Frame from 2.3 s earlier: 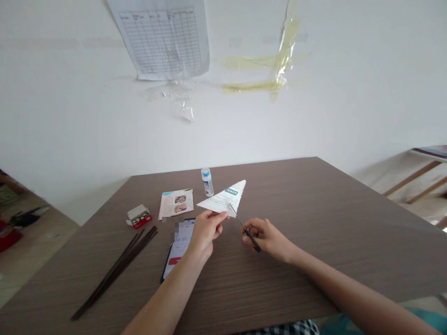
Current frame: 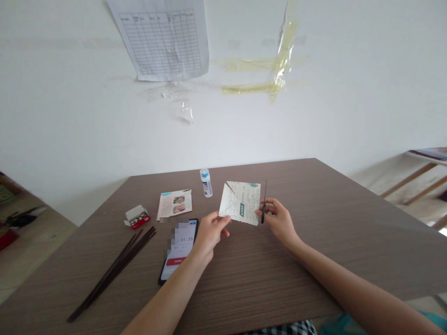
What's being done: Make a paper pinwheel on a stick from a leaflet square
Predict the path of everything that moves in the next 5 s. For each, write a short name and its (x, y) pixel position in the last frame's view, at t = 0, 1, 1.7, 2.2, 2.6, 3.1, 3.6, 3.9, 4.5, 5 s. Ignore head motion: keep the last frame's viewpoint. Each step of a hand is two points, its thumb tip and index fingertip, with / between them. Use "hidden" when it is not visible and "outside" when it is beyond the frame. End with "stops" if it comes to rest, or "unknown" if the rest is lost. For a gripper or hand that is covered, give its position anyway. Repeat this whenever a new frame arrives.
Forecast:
white and teal leaflet square: (241, 202) (241, 208) (242, 201) (239, 201) (234, 199) (218, 192) (215, 192) (215, 192) (217, 192) (218, 191)
black-handled scissors: (264, 206) (261, 210) (264, 206) (263, 208) (260, 209) (247, 223) (243, 231) stops
left hand: (237, 216)/(231, 218) (240, 215)/(232, 218) (245, 220)/(240, 222) (245, 222)/(238, 223) (240, 218)/(233, 222) (230, 208)/(221, 215) (227, 207)/(220, 212) (227, 207)/(219, 212) (228, 209)/(221, 212) (230, 209)/(222, 213)
right hand: (254, 210)/(260, 204) (250, 217)/(257, 212) (250, 210)/(262, 205) (247, 212)/(259, 208) (246, 213)/(254, 209) (237, 226)/(240, 230) (236, 240)/(237, 243) stops

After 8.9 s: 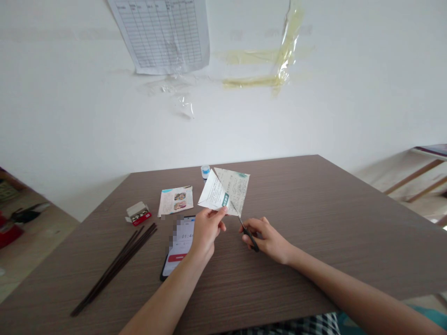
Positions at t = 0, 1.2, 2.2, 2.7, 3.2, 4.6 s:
white and teal leaflet square: (224, 192) (226, 192) (227, 192) (228, 193) (227, 191) (237, 222)
black-handled scissors: (244, 228) (244, 227) (244, 227) (244, 226) (244, 226) (268, 209)
left hand: (232, 206)/(225, 213) (233, 206)/(227, 213) (232, 207)/(228, 213) (235, 206)/(229, 213) (233, 206)/(226, 212) (222, 229)/(218, 206)
right hand: (237, 238)/(238, 238) (236, 236)/(238, 237) (237, 235)/(238, 235) (237, 234)/(238, 235) (236, 235)/(237, 235) (268, 212)/(267, 213)

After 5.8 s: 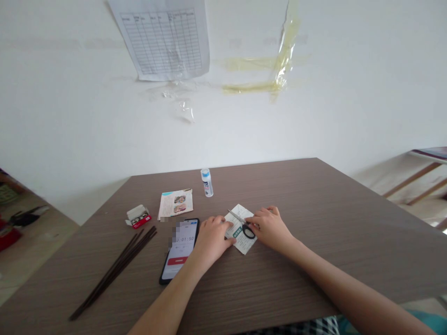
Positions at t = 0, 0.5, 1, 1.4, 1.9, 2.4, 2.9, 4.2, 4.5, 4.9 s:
black-handled scissors: (244, 225) (242, 225) (240, 223) (236, 222) (226, 214) (201, 204) (203, 198) stops
glue bottle with blue top: (207, 185) (207, 185) (207, 185) (207, 185) (207, 185) (207, 185) (207, 185) (214, 184) (226, 189) (251, 193)
clear plastic glue cap: (205, 172) (205, 172) (205, 172) (205, 172) (205, 172) (205, 172) (205, 172) (210, 173) (222, 177) (244, 182)
left hand: (231, 241)/(234, 227) (231, 241)/(235, 230) (235, 236)/(237, 231) (233, 237)/(237, 242) (218, 225)/(224, 230) (195, 213)/(199, 216) (195, 207)/(199, 211) (213, 182)/(209, 177) (225, 187)/(222, 181) (248, 194)/(245, 185)
right hand: (252, 223)/(245, 225) (259, 229)/(252, 233) (253, 229)/(247, 233) (249, 231)/(242, 231) (250, 233)/(241, 219) (250, 233)/(241, 220) (251, 233)/(241, 225) (250, 227)/(244, 224) (251, 225)/(245, 222) (258, 214)/(253, 212)

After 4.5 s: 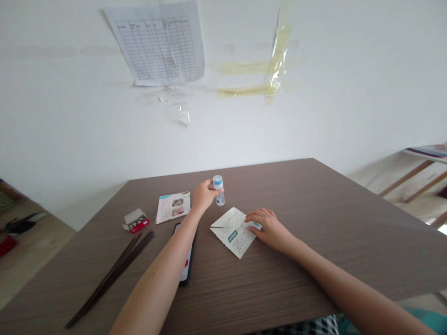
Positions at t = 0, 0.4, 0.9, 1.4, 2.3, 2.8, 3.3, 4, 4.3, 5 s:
glue bottle with blue top: (219, 193) (240, 197) (255, 200) stops
clear plastic glue cap: (218, 181) (240, 185) (256, 189) (255, 189) (243, 179) (213, 198) (208, 205) (200, 214) stops
left hand: (221, 190)/(218, 184) (244, 196)/(241, 188) (259, 201)/(256, 193) (255, 194)/(261, 184) (246, 183)/(245, 174) (217, 199)/(215, 194) unknown
right hand: (248, 227)/(242, 224) (254, 216)/(249, 214) (255, 209)/(252, 200) (253, 207)/(252, 201) (251, 208)/(253, 201) (250, 209)/(253, 202) (250, 209)/(253, 202) (249, 210)/(252, 197) (249, 209)/(254, 193) (255, 207)/(254, 197)

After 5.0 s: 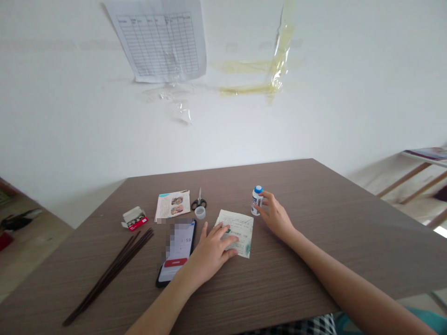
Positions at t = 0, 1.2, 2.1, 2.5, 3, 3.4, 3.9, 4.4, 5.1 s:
glue bottle with blue top: (257, 201) (263, 199) (241, 209) (240, 211) (246, 208) (247, 209) (246, 210) (252, 200) (249, 195)
left hand: (236, 250)/(240, 240) (238, 256)/(241, 234) (236, 255)/(243, 237) (230, 252)/(233, 233) (228, 250)/(234, 233) (229, 250)/(234, 233) (228, 251)/(234, 233) (228, 252)/(233, 232) (224, 254)/(228, 232)
right hand: (255, 206)/(255, 196) (253, 204)/(251, 194) (231, 219)/(241, 219) (232, 223)/(241, 221) (235, 216)/(244, 218) (236, 218)/(244, 219) (235, 220)/(243, 220) (251, 207)/(244, 192) (247, 199)/(255, 199)

